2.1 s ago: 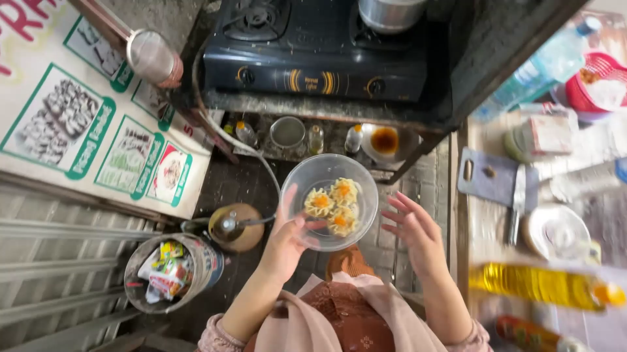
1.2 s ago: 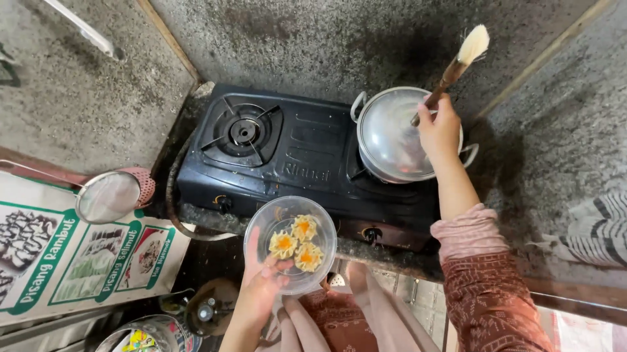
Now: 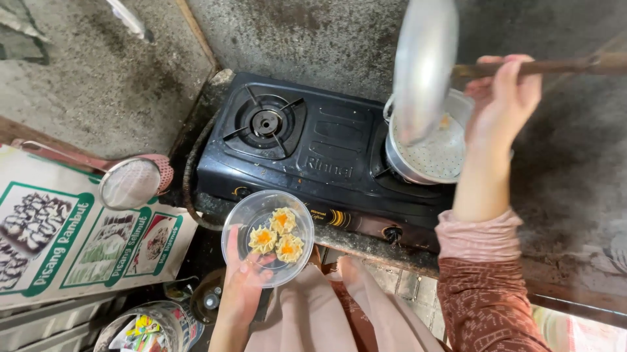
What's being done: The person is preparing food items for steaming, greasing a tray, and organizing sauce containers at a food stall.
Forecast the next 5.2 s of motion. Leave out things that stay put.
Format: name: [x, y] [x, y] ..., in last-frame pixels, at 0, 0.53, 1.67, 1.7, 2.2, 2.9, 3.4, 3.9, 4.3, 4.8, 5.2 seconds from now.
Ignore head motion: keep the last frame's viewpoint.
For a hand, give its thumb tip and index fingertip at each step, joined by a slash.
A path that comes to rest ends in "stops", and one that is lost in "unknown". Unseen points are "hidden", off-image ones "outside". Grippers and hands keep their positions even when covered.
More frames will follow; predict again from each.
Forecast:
clear round plastic container: [267, 239] [230, 254] [179, 232] [171, 236] [163, 282] [153, 241] [208, 212] [235, 215] [269, 212] [324, 212] [344, 214]
metal steamer lid with long wooden handle: [426, 66] [320, 135] [334, 150] stops
metal tongs: [127, 18] [127, 18] [127, 18] [127, 18] [205, 28] [319, 43] [302, 157] [363, 148] [454, 185] [477, 177] [454, 162]
left hand: [247, 263]/[235, 228] [211, 282]/[196, 250] [153, 258]/[144, 227] [145, 261]/[138, 232] [142, 307]/[144, 299] [131, 265]/[125, 248] [183, 235]/[176, 209] [210, 239]/[197, 210] [246, 232]/[235, 197] [303, 224]/[291, 188] [327, 225]/[311, 193]
right hand: [511, 61]/[505, 65] [338, 130]/[340, 127] [179, 67]/[180, 56] [154, 42]/[154, 32] unknown

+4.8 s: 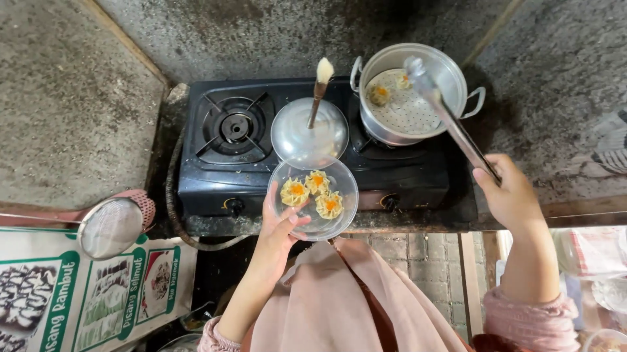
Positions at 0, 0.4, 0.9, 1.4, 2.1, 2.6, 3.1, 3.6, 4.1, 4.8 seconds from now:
clear round plastic container: [313, 198] [334, 193] [346, 187] [358, 169] [370, 169] [366, 172] [369, 172] [340, 160] [333, 172] [332, 167]
metal tongs: [453, 122] [430, 114] [423, 106] [439, 97] [426, 187] [455, 192] [421, 192] [468, 102] [434, 103] [451, 94]
dumpling with orange topping: [379, 94] [379, 94] [384, 96] [399, 81] [355, 185] [342, 188] [343, 184] [327, 181] [318, 192] [318, 188]
dumpling with orange topping: [404, 80] [404, 80] [404, 80] [404, 80] [404, 80] [404, 80] [404, 80] [404, 80] [404, 80] [408, 64]
left hand: [296, 215]/[274, 182] [320, 208]/[296, 182] [333, 206]/[306, 183] [346, 184]/[320, 165] [330, 181]/[339, 152] [324, 189]/[339, 147] [326, 187]/[341, 151] [319, 175]/[307, 156] [310, 182]/[299, 164] [309, 180]/[299, 161]
right hand: [480, 172]/[483, 162] [456, 136]/[478, 126] [453, 126]/[466, 116] [471, 118]/[480, 108] [478, 199]/[490, 184] [523, 204]/[528, 182] [480, 195]/[491, 187] [497, 121]/[529, 129] [455, 129]/[478, 119] [479, 113]/[487, 120]

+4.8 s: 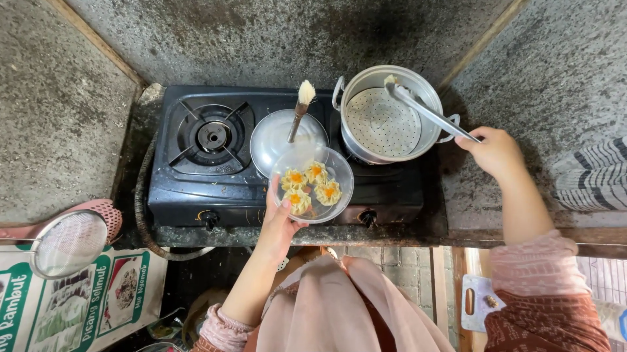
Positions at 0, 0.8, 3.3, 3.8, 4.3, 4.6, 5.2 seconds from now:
clear round plastic container: [312, 184] [332, 194] [136, 307] [150, 266] [185, 227] [189, 237] [194, 245]
metal steamer lid with long wooden handle: [289, 145] [289, 145] [289, 145] [289, 145] [294, 144] [290, 141] [368, 50]
metal tongs: [431, 113] [433, 223] hidden [1, 62] stops
dumpling with orange topping: [391, 82] [328, 223] hidden hidden hidden hidden hidden
left hand: [287, 199]/[278, 175] [296, 201]/[313, 163] [120, 346]/[105, 317] [149, 300]/[114, 277] [184, 266]/[141, 234] [183, 278]/[159, 244] [183, 291]/[174, 247]
right hand: [456, 136]/[463, 143] [482, 237]/[484, 207] unknown

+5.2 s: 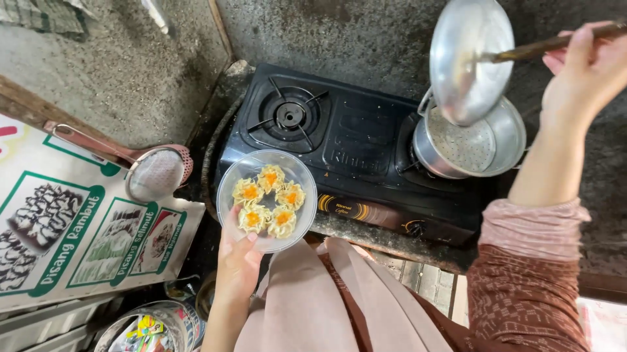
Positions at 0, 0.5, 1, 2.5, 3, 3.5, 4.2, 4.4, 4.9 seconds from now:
clear round plastic container: [266, 200] [286, 200] [284, 204] [332, 266] [368, 256] [359, 259] [368, 270] [384, 272] [438, 275]
metal steamer lid with long wooden handle: [471, 61] [473, 115] [469, 121] [463, 122] stops
left hand: [255, 235]/[244, 200] [275, 231]/[264, 196] [275, 236]/[260, 204] [342, 310]/[305, 263] [362, 297]/[343, 240] [340, 294]/[331, 247] [346, 305]/[335, 254] [359, 308]/[349, 257] [410, 313]/[392, 250]
right hand: [585, 36]/[581, 31] [567, 92]/[573, 88] [532, 91]/[537, 86] [577, 207]/[595, 203] unknown

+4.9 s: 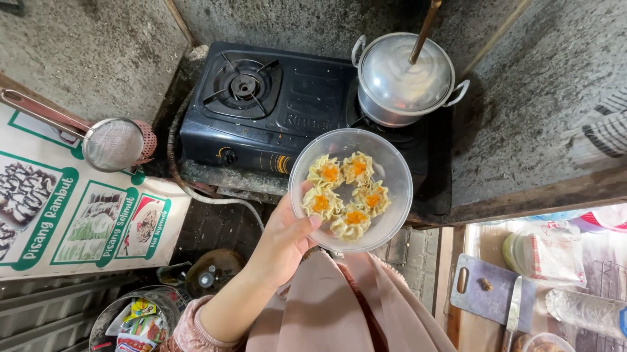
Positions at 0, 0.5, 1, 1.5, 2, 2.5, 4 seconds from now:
clear round plastic container: [351, 190] [331, 180] [253, 281] outside outside outside outside
left hand: [318, 218]/[316, 178] [303, 214]/[301, 177] outside/[219, 307] outside outside outside outside

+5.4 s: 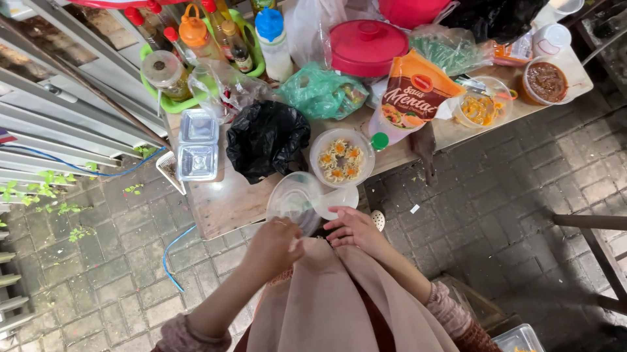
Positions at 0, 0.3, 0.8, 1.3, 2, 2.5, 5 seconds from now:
clear round plastic container: [342, 158] [342, 158] [344, 160] [342, 158] [343, 155] [345, 150] [410, 189]
clear round plastic lid: [296, 200] [338, 191] [334, 164] [332, 166] [336, 160] [337, 157] [408, 185]
left hand: [302, 241]/[297, 237] [336, 206]/[331, 193] [318, 160]/[311, 150] [312, 162]/[306, 154] [341, 157]/[333, 133] [343, 154]/[329, 132] [406, 236]/[416, 228]
right hand: [339, 212]/[329, 209] [363, 200]/[370, 177] [365, 167]/[377, 146] [359, 167]/[371, 144] [355, 168]/[366, 145] [354, 166]/[364, 143] outside

